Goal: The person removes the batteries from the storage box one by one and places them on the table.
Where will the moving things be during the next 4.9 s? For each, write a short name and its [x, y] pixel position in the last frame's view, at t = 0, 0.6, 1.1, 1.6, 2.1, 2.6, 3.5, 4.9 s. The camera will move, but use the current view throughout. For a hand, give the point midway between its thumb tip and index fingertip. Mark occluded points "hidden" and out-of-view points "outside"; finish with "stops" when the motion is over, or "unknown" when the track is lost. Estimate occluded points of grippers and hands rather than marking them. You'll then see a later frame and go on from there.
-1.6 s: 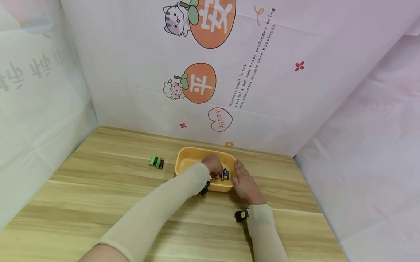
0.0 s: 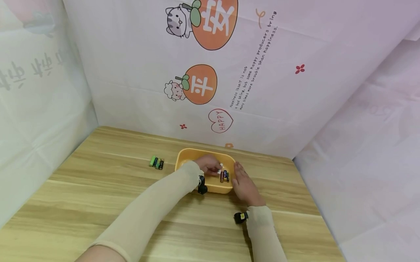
white battery: [220, 169] [219, 165] [217, 161] [208, 159] [199, 157] [191, 154] [168, 152] [148, 160]
left hand: [226, 169] [226, 163] [223, 160] [215, 157] [207, 154] [198, 152] [173, 148] [155, 156]

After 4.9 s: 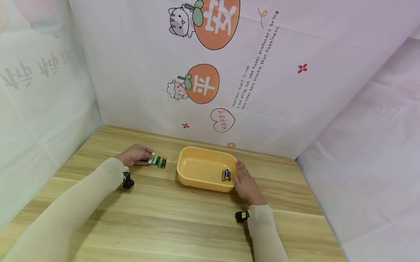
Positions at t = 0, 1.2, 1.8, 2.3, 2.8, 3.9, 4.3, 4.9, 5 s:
left hand: [158, 154] [157, 155] [157, 155] [157, 149] [169, 146] [194, 150] [202, 155] [211, 161] [211, 162]

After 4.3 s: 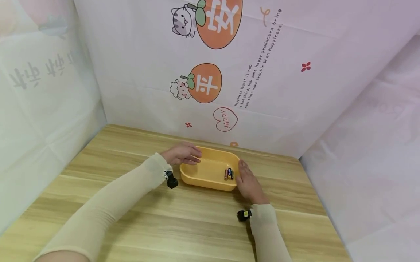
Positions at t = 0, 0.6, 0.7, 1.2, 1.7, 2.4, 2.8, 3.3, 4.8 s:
left hand: [205, 154] [214, 160] [214, 161] [216, 163] [219, 165] [221, 168] [225, 167] [227, 168] [231, 177]

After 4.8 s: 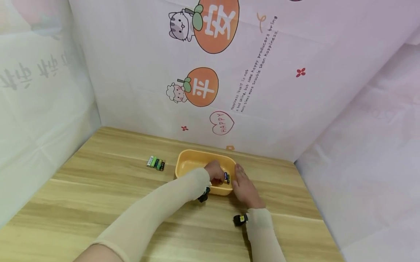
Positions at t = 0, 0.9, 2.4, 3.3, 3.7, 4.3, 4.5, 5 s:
red battery: [222, 178] hidden [219, 170] [205, 164] [201, 162] [189, 155] [185, 155] [171, 155]
left hand: [227, 181] [227, 179] [224, 170] [211, 163] [206, 160] [194, 153] [189, 153] [176, 152]

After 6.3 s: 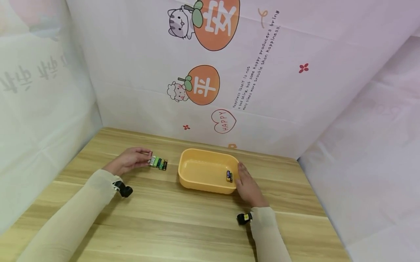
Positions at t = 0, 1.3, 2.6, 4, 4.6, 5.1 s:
left hand: [154, 154] [151, 156] [154, 159] [153, 156] [167, 149] [185, 148]

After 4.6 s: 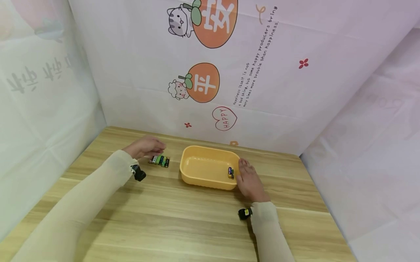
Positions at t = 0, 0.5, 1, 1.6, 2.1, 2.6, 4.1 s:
left hand: [169, 146] [186, 146] [200, 150] [217, 162] [223, 168] [227, 168] [234, 175]

